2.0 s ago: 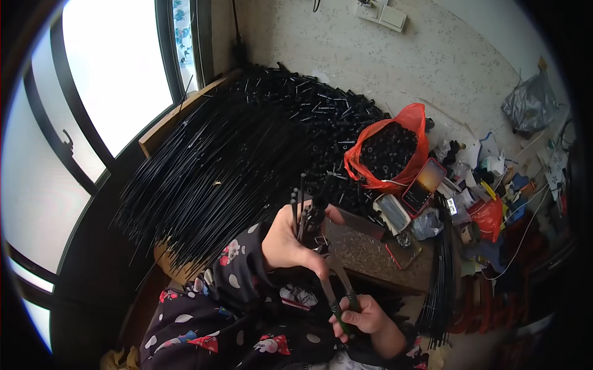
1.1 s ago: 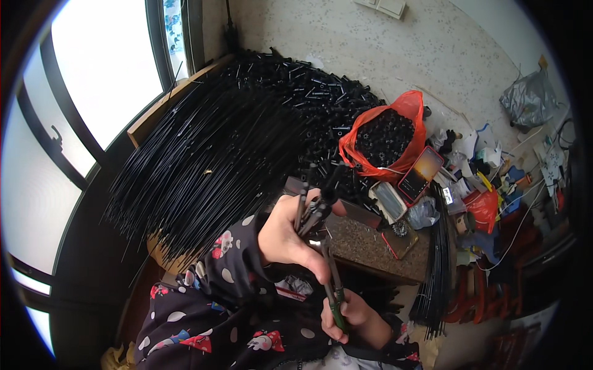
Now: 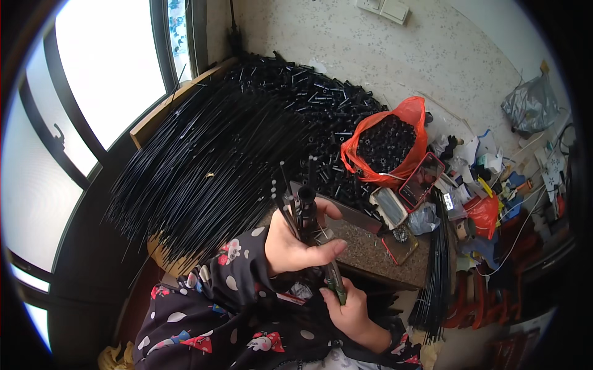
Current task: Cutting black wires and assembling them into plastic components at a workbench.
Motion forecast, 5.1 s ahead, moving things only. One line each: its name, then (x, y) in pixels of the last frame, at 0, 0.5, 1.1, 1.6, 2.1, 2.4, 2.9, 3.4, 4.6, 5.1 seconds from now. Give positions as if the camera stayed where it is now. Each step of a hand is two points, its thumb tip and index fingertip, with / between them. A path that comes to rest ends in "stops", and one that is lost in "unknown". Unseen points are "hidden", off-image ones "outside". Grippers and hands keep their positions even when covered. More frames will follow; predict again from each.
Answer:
green-handled cutting pincers: (332, 268) (363, 255) (356, 221) (356, 215) (375, 234) (368, 252) (339, 281) (332, 282) (339, 281) (364, 251)
black rib bundle with plastic hub: (302, 215) (292, 218) (317, 232) (318, 233) (291, 215) (298, 218) (305, 211) (305, 205) (322, 222) (324, 223)
left hand: (338, 252)/(335, 216) (321, 249)/(308, 233) (337, 256)/(336, 221) (334, 252)/(340, 237) (302, 243)/(308, 229) (310, 243)/(312, 231) (315, 239)/(315, 223) (327, 226)/(326, 217) (349, 265)/(339, 230) (355, 256)/(348, 222)
right hand: (323, 290)/(330, 282) (358, 293)/(361, 278) (342, 273)/(345, 251) (340, 274)/(342, 245) (379, 278)/(383, 270) (386, 279)/(387, 269) (367, 305)/(354, 304) (344, 307)/(340, 303) (341, 305)/(329, 278) (351, 272)/(351, 271)

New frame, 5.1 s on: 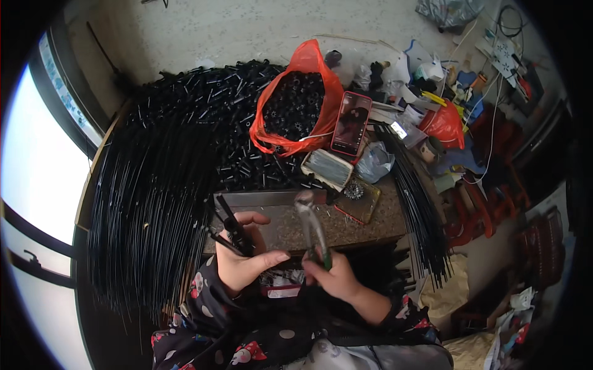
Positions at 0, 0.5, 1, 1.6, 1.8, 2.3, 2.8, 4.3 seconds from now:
green-handled cutting pincers: (314, 233) (338, 196) (365, 179) (350, 247) (352, 272) (289, 292) (301, 287) (315, 225)
black rib bundle with plastic hub: (235, 237) (245, 233) (263, 251) (274, 273) (279, 274) (220, 254) (237, 252) (285, 303)
left hand: (286, 256)/(264, 222) (289, 257)/(272, 221) (298, 273)/(287, 242) (312, 302)/(290, 244) (311, 299)/(278, 236) (257, 291)/(244, 230) (271, 268)/(253, 252) (299, 293)/(221, 235)
right hand: (308, 260)/(310, 259) (357, 201)/(356, 196) (360, 196)/(364, 192) (287, 291)/(303, 273) (285, 287)/(301, 274) (304, 311)/(295, 300) (315, 309)/(304, 295) (328, 257)/(331, 237)

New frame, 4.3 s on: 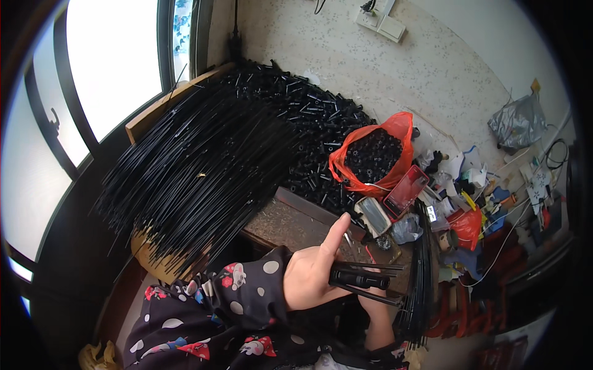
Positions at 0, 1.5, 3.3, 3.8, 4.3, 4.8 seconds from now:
black rib bundle with plastic hub: (357, 279) (349, 270) (349, 260) (347, 268) (364, 252) (352, 257)
left hand: (360, 281)/(349, 211) (340, 269)/(344, 257) (345, 249)/(356, 246) (342, 265)/(355, 262) (352, 258)/(358, 250) (350, 254)/(352, 246)
right hand: (355, 279)/(364, 265) (368, 272)/(367, 265) (358, 263)/(359, 254) (355, 270)/(356, 257) (367, 256)/(368, 244) (360, 259)/(361, 245)

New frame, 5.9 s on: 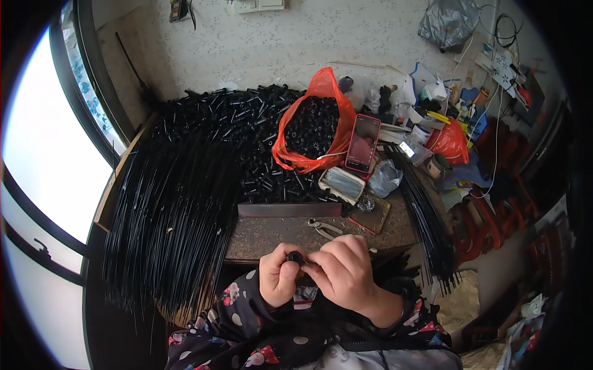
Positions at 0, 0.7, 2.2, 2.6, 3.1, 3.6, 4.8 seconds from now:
green-handled cutting pincers: (332, 231) (319, 246) (302, 269) (313, 258) (311, 280) (332, 218) (387, 175)
black rib bundle with plastic hub: (296, 261) (268, 258) (244, 251) (254, 248) (259, 254) (253, 247) (282, 254)
left hand: (292, 265)/(302, 258) (264, 242)/(293, 237) (275, 268)/(266, 241) (286, 272)/(275, 241) (292, 263)/(280, 249) (287, 249)/(281, 231) (310, 260)/(308, 245)
right hand: (307, 269)/(315, 260) (330, 275)/(328, 268) (327, 285)/(323, 272) (327, 275)/(329, 248) (320, 305)/(303, 286) (333, 243)/(337, 236) (365, 199)/(371, 197)

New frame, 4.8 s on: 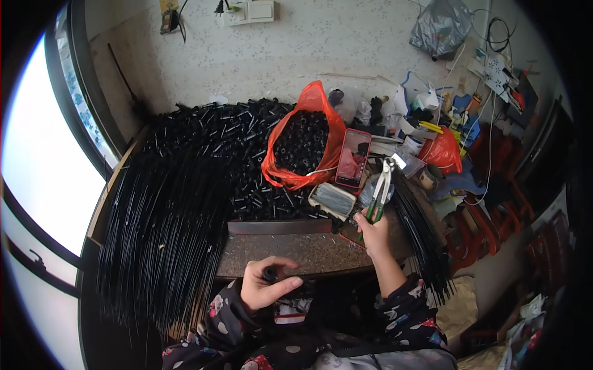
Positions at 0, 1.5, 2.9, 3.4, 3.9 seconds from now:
green-handled cutting pincers: (380, 191) (302, 297) (317, 255) (324, 248) (324, 248)
black rib bundle with plastic hub: (271, 275) (258, 267) (242, 277) (273, 281) (421, 206)
left hand: (299, 280)/(297, 265) (291, 283)/(287, 250) (256, 275)/(263, 259) (125, 258)/(160, 202) (241, 267)/(252, 261)
right hand: (358, 216)/(363, 214) (313, 316)/(300, 301) (321, 267)/(333, 258) (320, 300)/(321, 268) (436, 231)/(444, 223)

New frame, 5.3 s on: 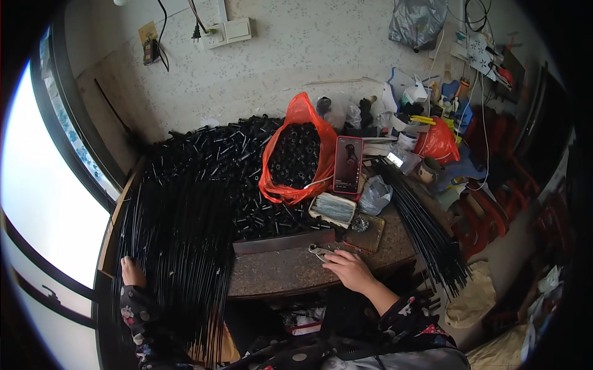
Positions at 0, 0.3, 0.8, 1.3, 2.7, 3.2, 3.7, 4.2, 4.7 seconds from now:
bunch of loose black ribs: hidden hidden hidden (117, 223) (260, 207) (287, 197) (272, 200) (297, 261) (288, 248)
left hand: (138, 260)/(132, 260) (139, 266)/(131, 263) (134, 267)/(128, 267) (120, 243)/(120, 248) (266, 227)/(279, 221) (193, 229)/(212, 239) (284, 221)/(291, 216) (304, 304)/(308, 297) (298, 302)/(308, 272)

